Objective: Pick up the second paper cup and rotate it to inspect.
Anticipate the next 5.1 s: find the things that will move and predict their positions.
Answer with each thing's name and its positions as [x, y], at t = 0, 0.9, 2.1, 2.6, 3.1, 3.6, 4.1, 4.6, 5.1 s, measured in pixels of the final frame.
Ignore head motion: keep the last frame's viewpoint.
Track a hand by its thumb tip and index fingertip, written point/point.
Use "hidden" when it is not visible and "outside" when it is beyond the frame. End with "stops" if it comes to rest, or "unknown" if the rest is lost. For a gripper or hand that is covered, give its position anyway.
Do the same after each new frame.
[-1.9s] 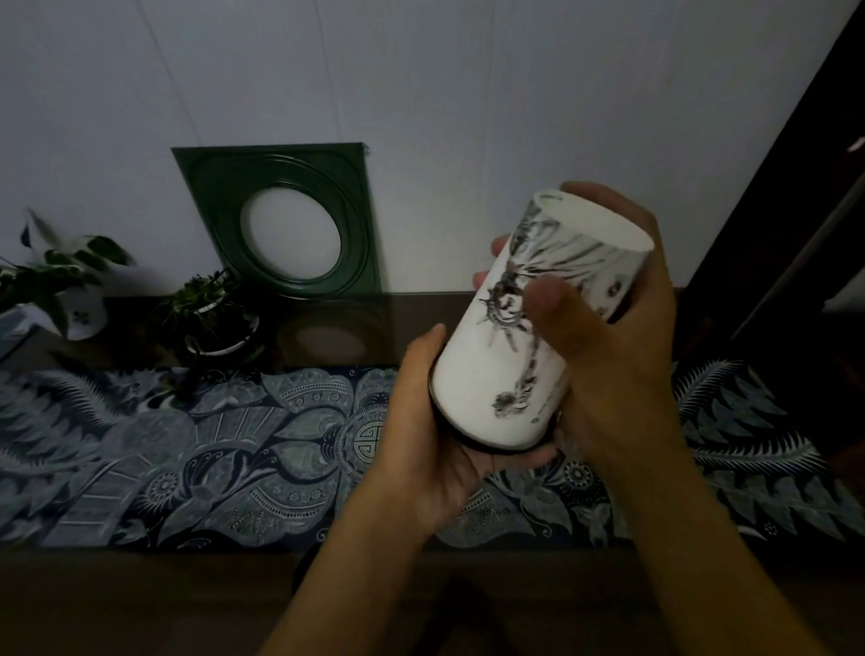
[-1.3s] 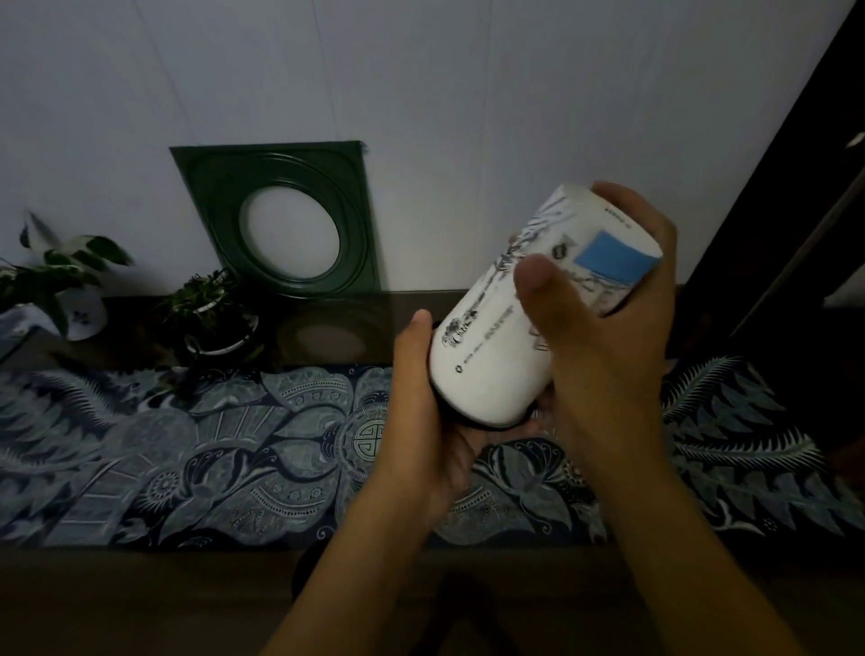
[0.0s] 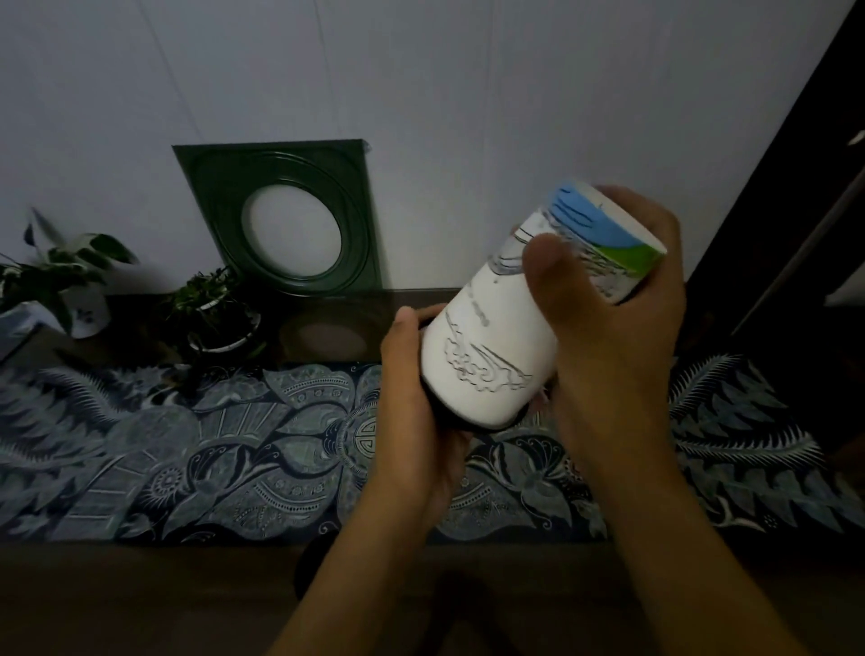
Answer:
white printed paper cup with black lid: [531, 308] [529, 323] hidden [536, 330] [531, 358] [544, 343] [568, 344] [573, 373] [575, 396]
left hand: [420, 312]/[484, 313] [477, 318]/[547, 356] unknown
right hand: [519, 255]/[571, 202] [529, 273]/[530, 195] unknown

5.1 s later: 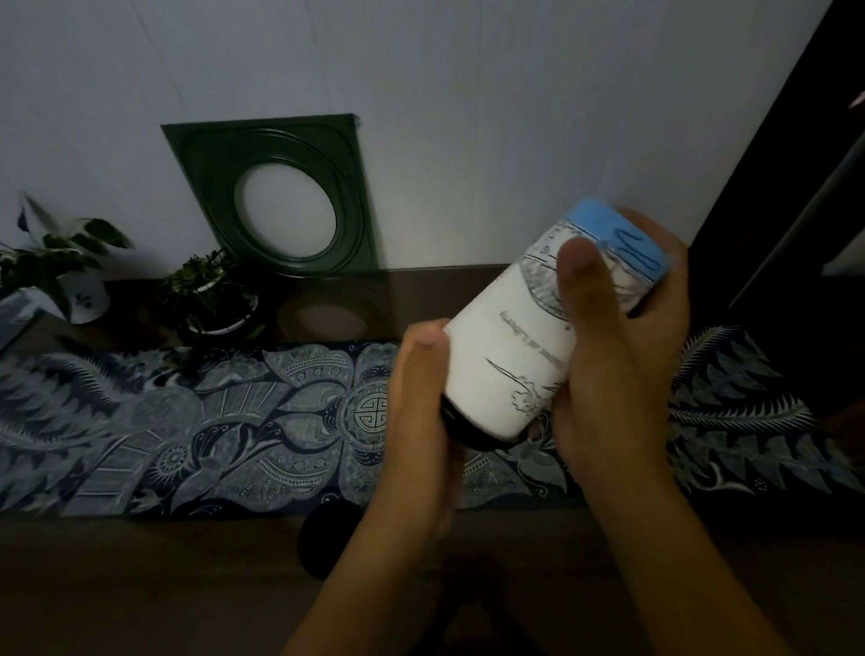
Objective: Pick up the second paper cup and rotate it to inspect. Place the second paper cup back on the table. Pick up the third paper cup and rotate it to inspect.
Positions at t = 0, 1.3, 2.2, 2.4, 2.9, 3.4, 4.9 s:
white printed paper cup with black lid: [543, 325] [497, 397] [492, 539] stops
left hand: [438, 334]/[491, 327] [437, 383]/[466, 375] [460, 529]/[469, 532] [459, 538]/[469, 537] [455, 545]/[455, 520] [472, 428]/[437, 366] [615, 304]/[596, 274]
right hand: [565, 245]/[612, 215] [523, 414]/[529, 356] [521, 530]/[507, 531] [518, 538]/[503, 537] [517, 533]/[512, 516] [530, 422]/[567, 362] [565, 337]/[574, 316]

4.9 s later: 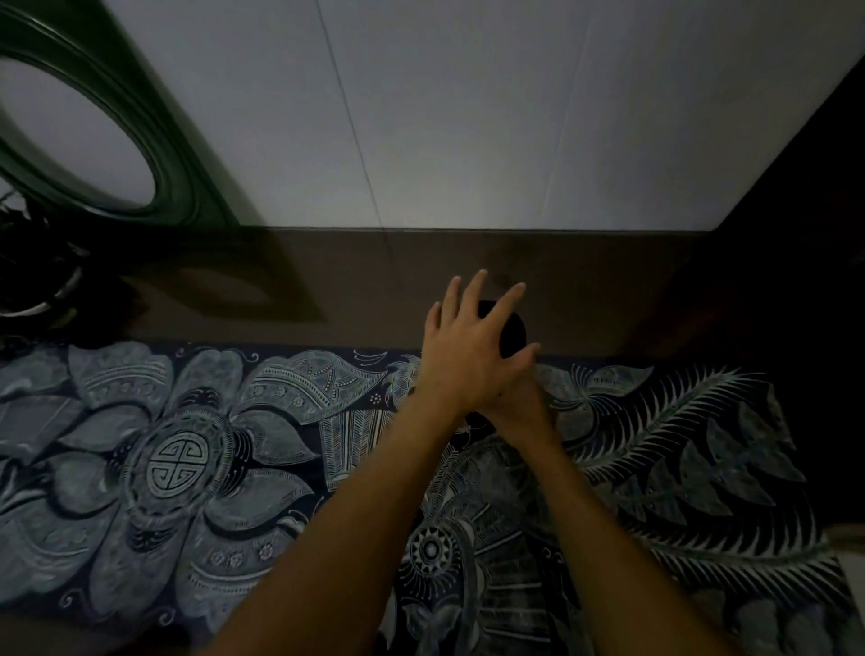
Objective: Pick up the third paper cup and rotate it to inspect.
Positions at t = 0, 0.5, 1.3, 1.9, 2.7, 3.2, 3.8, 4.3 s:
white printed paper cup with black lid: [500, 345] [503, 377] outside outside outside hidden hidden outside
left hand: [532, 348]/[514, 287] [509, 341]/[486, 305] unknown
right hand: [456, 381]/[489, 339] [485, 433]/[505, 356] unknown

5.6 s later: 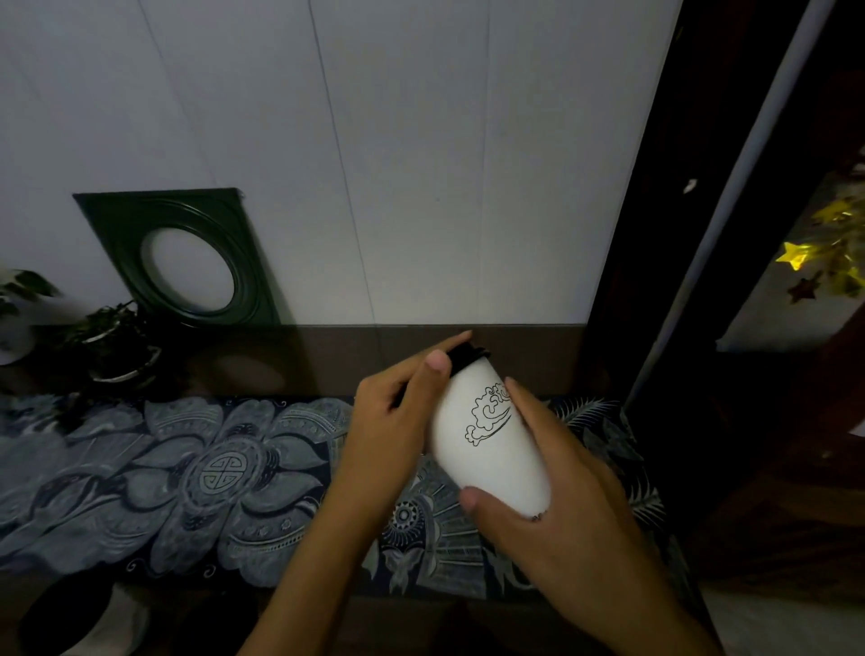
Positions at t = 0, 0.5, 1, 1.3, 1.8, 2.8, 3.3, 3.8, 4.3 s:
white printed paper cup with black lid: [489, 441] [488, 442] [492, 453] [479, 441] [489, 458] [503, 446] [507, 449] [537, 433] [570, 412]
left hand: [443, 356]/[475, 343] [427, 344]/[463, 353] [407, 352]/[455, 351] [415, 349]/[436, 377] [421, 356]/[459, 364] [457, 346]/[487, 381] [433, 345]/[478, 350] [451, 376]/[474, 345] [486, 397]/[563, 429]
right hand: [458, 518]/[491, 385] [478, 498]/[495, 384] [513, 451]/[478, 434] [464, 518]/[489, 390] [504, 473]/[493, 400] [480, 523]/[519, 389] [547, 446]/[519, 409] [580, 397]/[565, 389] [600, 372]/[567, 295]

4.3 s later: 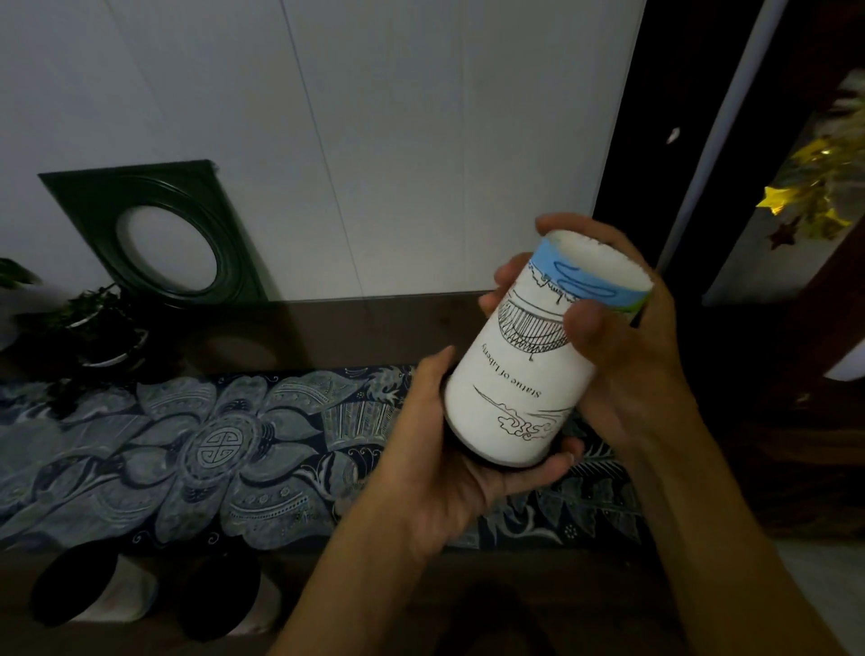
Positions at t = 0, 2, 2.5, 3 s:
white printed paper cup with black lid: [541, 352] [533, 326] [537, 311] [548, 316]
left hand: [461, 346]/[538, 373] [428, 334]/[522, 352] [415, 331]/[495, 334] [439, 335]/[520, 345]

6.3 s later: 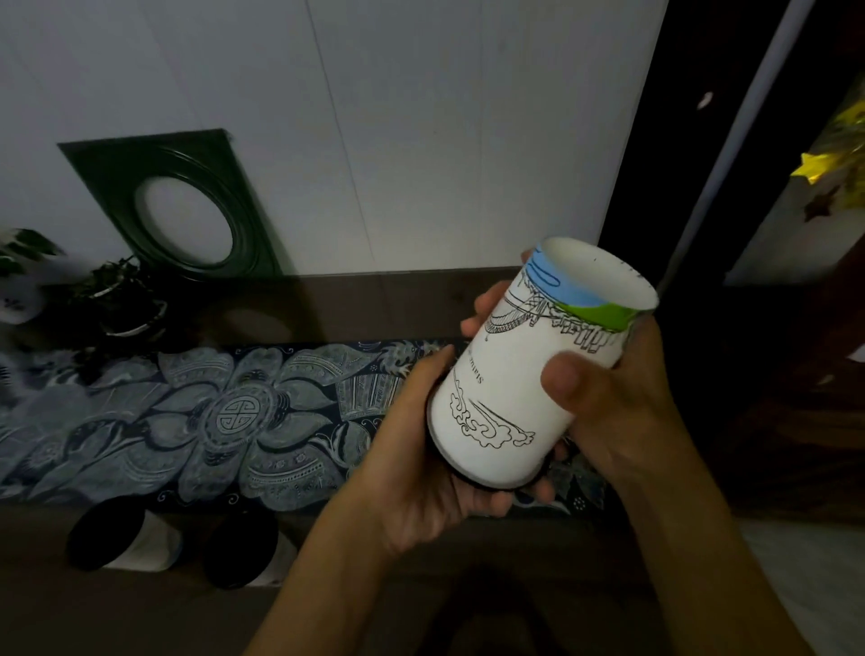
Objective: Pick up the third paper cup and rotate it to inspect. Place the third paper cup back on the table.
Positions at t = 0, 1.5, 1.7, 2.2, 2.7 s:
white printed paper cup with black lid: [537, 365] [442, 367] [421, 400] [381, 506] [401, 564]
left hand: [452, 344]/[543, 388] [378, 384]/[409, 358] [360, 421]/[388, 387] [337, 512]/[355, 495] [367, 556]/[378, 553]
right hand: [539, 341]/[521, 266] [471, 400]/[482, 322] [457, 401]/[454, 353] [410, 493]/[398, 490] [433, 550]/[418, 549]

